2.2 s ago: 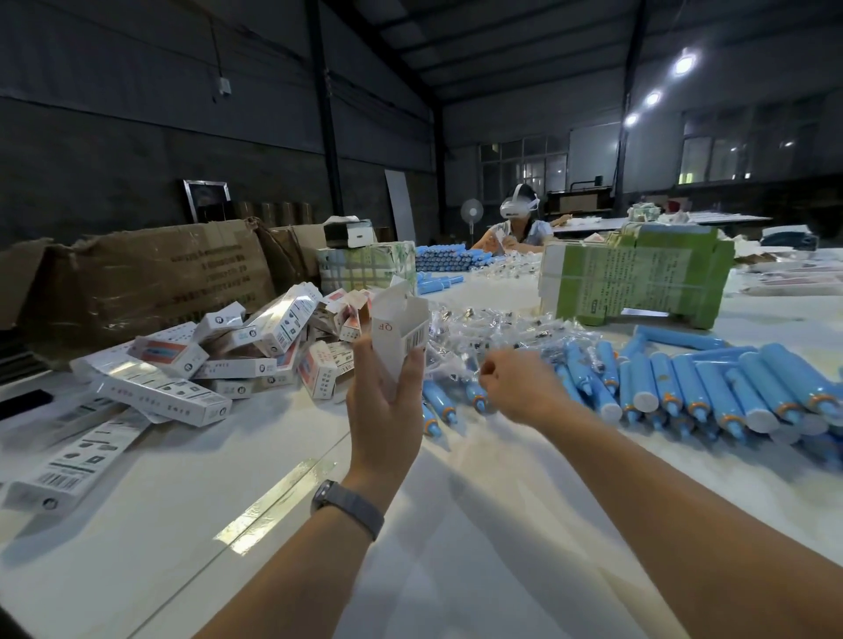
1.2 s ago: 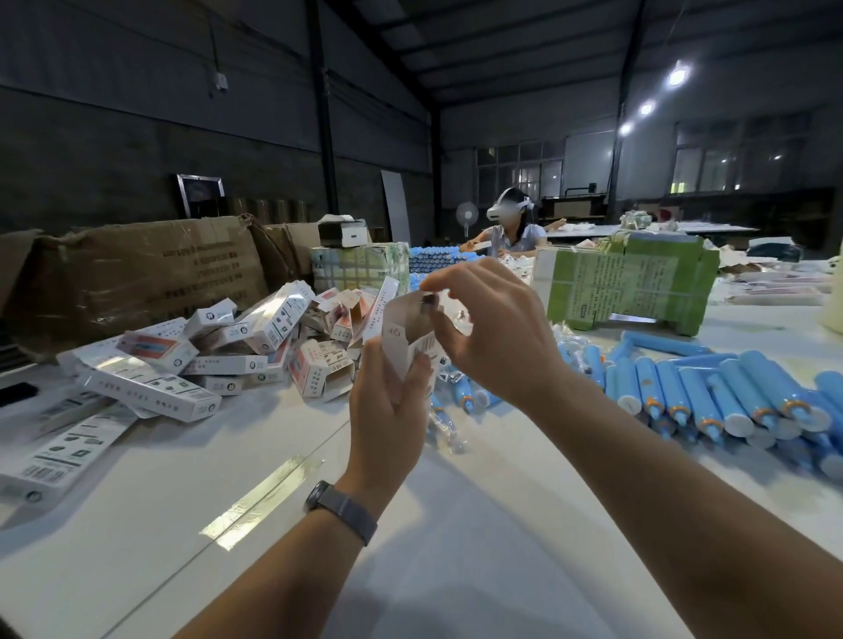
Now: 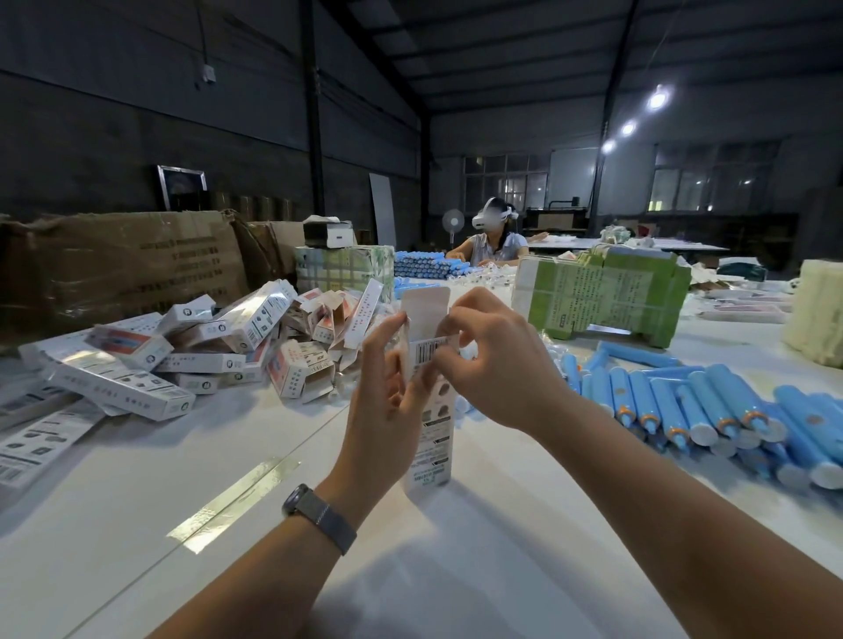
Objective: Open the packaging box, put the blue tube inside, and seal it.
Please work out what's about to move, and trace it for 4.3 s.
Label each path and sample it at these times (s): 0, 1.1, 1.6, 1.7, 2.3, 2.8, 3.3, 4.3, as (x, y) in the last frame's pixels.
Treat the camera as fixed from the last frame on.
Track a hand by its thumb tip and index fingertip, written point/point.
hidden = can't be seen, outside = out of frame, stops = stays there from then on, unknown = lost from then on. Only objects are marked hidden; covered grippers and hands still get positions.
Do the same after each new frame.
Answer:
white printed packaging box: (428, 395) (430, 408) (428, 415) (428, 417) stops
left hand: (433, 362)/(414, 312) (428, 360)/(425, 342) (422, 360)/(411, 334) (422, 361)/(413, 336) (430, 357)/(415, 339) (417, 341)/(419, 346) (418, 349)/(410, 329) (418, 347)/(415, 345)
right hand: (430, 341)/(434, 338) (436, 361)/(435, 340) (438, 354)/(436, 337) (438, 349)/(437, 340) (426, 349)/(432, 340) (423, 341)/(428, 345) (425, 326)/(432, 334) (438, 347)/(447, 343)

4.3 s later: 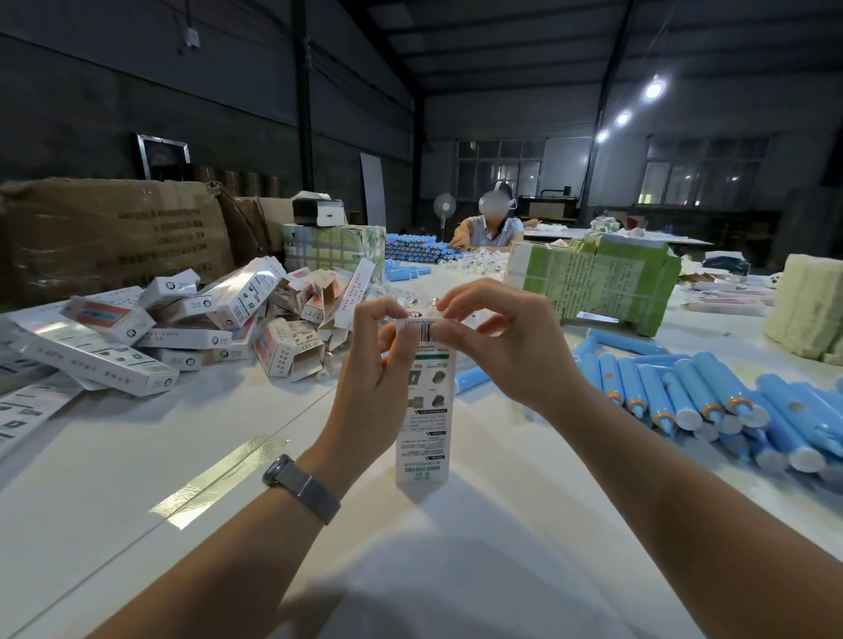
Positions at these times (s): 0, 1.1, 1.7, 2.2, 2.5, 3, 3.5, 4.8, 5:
white printed packaging box: hidden hidden hidden hidden hidden (281, 337) (497, 295) (519, 412) (515, 401)

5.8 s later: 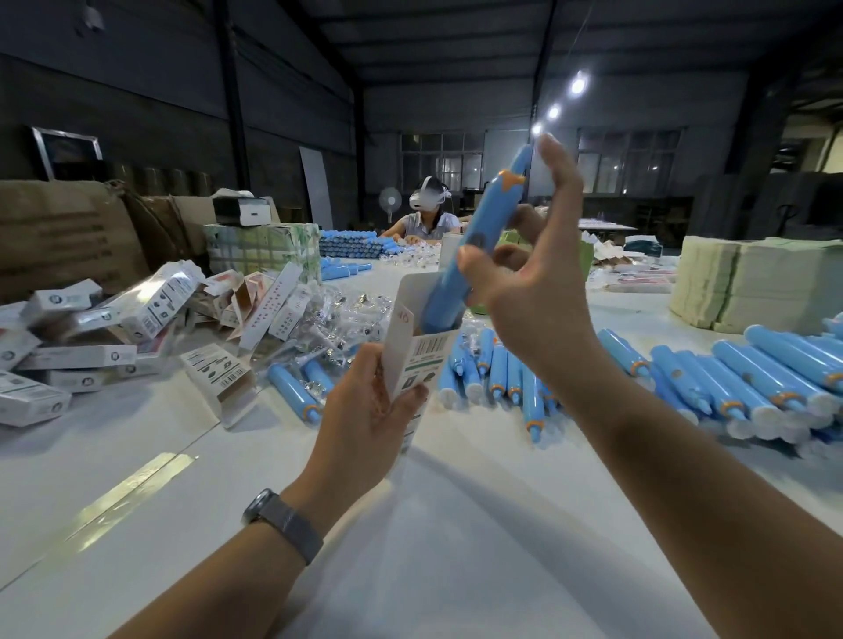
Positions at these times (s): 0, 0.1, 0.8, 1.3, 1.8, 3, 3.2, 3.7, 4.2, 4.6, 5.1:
white printed packaging box: (415, 369) (413, 368) (400, 357) (353, 333) (266, 342) (402, 352) (403, 357) (411, 382) (404, 393) (408, 396) (409, 405)
blue tube with orange ring: (477, 244) (463, 247) (412, 290) hidden hidden hidden hidden hidden hidden hidden hidden
small clear plastic packet: hidden hidden hidden hidden (330, 347) (432, 305) hidden hidden hidden hidden hidden
left hand: (418, 387)/(399, 380) (413, 384)/(395, 378) (410, 383)/(384, 375) (364, 356)/(337, 351) (283, 347)/(262, 340) (408, 376)/(390, 376) (409, 382)/(399, 372) (390, 353)/(380, 296) (389, 354)/(390, 317) (393, 354)/(394, 315) (390, 355)/(381, 305)
right hand: (465, 247)/(531, 146) (450, 259)/(506, 149) (391, 273)/(434, 223) (414, 275)/(407, 270) (334, 349)/(333, 349) (425, 306)/(440, 295) (415, 328)/(413, 336) (408, 344)/(434, 288) (403, 345)/(435, 301) (410, 346)/(426, 323) (413, 341)/(408, 308)

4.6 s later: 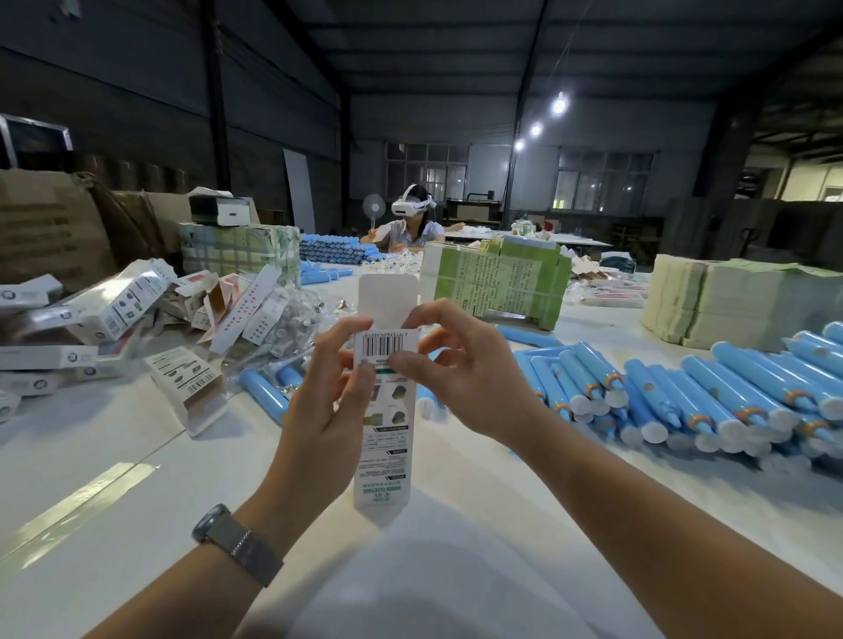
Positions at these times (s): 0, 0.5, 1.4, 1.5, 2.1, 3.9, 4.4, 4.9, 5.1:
white printed packaging box: (385, 406) (386, 415) (390, 414) (391, 415) (393, 415) hidden hidden outside hidden
left hand: (370, 363)/(373, 323) (368, 363)/(359, 312) (380, 365)/(376, 324) (382, 367)/(377, 318) (386, 371)/(388, 325) unknown
right hand: (388, 355)/(405, 331) (391, 350)/(387, 316) (377, 334)/(385, 333) (380, 331)/(386, 331) (391, 318)/(390, 321) unknown

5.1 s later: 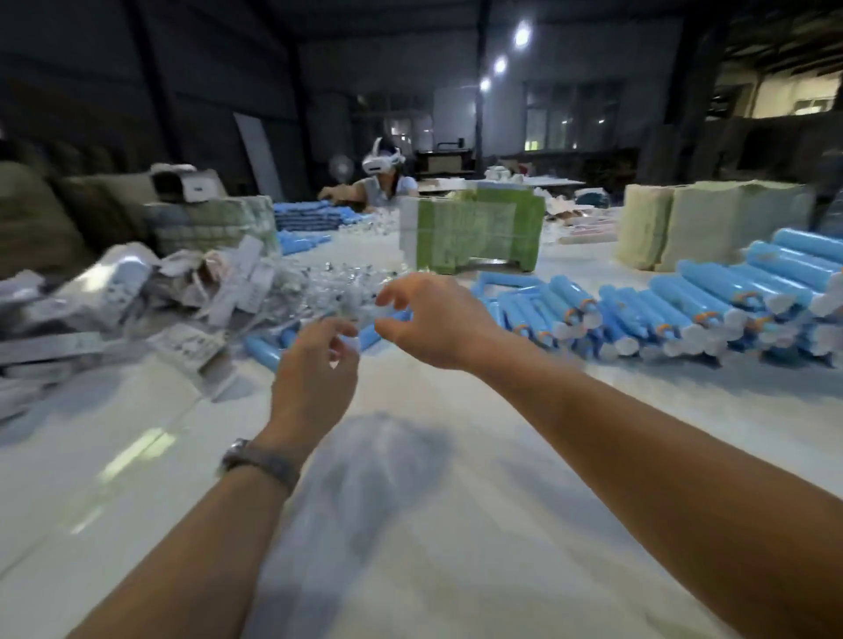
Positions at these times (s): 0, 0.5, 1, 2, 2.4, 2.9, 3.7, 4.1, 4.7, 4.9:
white printed packaging box: (195, 358) (175, 348) (302, 288) (351, 330) (350, 322) (360, 308) (274, 295) (268, 295) (310, 296) (326, 300)
blue tube with orange ring: hidden hidden hidden (451, 277) (441, 197) (394, 210) hidden hidden hidden hidden
small clear plastic packet: hidden hidden hidden hidden hidden hidden hidden (348, 307) (375, 211) (394, 207)
left hand: (344, 347)/(356, 334) (234, 356)/(219, 339) (282, 259)/(335, 284) (367, 315)/(332, 293) (370, 316)/(338, 295) (379, 323)/(345, 296) (301, 298)/(263, 291) (293, 292)/(261, 286) (337, 302)/(301, 298) (353, 310)/(314, 307)
right hand: (376, 320)/(375, 303) (325, 323)/(314, 307) (329, 304)/(320, 279) (459, 257)/(465, 250) (459, 128)/(464, 144) (400, 160)/(435, 129) (383, 302)/(377, 283) (362, 312)/(352, 309) (369, 206)/(370, 225) (401, 181)/(394, 207)

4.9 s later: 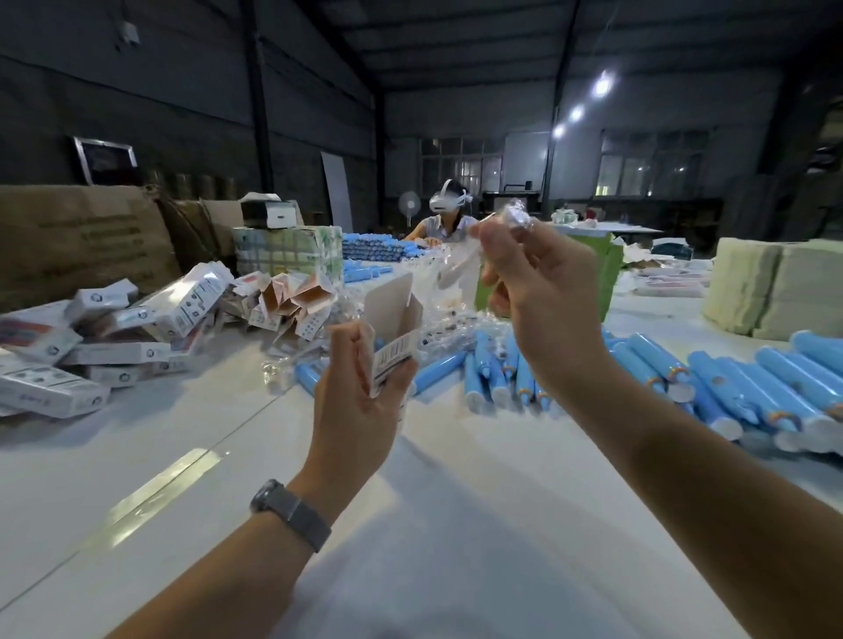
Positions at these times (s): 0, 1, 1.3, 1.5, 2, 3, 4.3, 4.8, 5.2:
white printed packaging box: (393, 349) (408, 358) (408, 371) (410, 381) (416, 392) (421, 407) stops
left hand: (416, 354)/(376, 347) (437, 369)/(403, 345) (434, 359)/(386, 322) (398, 343)/(393, 314) (406, 343)/(401, 321) (415, 347)/(404, 317) (408, 338)/(405, 323) (405, 341)/(398, 312) (406, 339)/(400, 312)
right hand: (485, 223)/(474, 250) (417, 336)/(419, 337) (420, 336)/(441, 288) (424, 331)/(443, 295) (433, 328)/(428, 315) (416, 332)/(413, 315) (413, 329)/(406, 319) (416, 316)/(417, 319) (422, 305)/(420, 307)

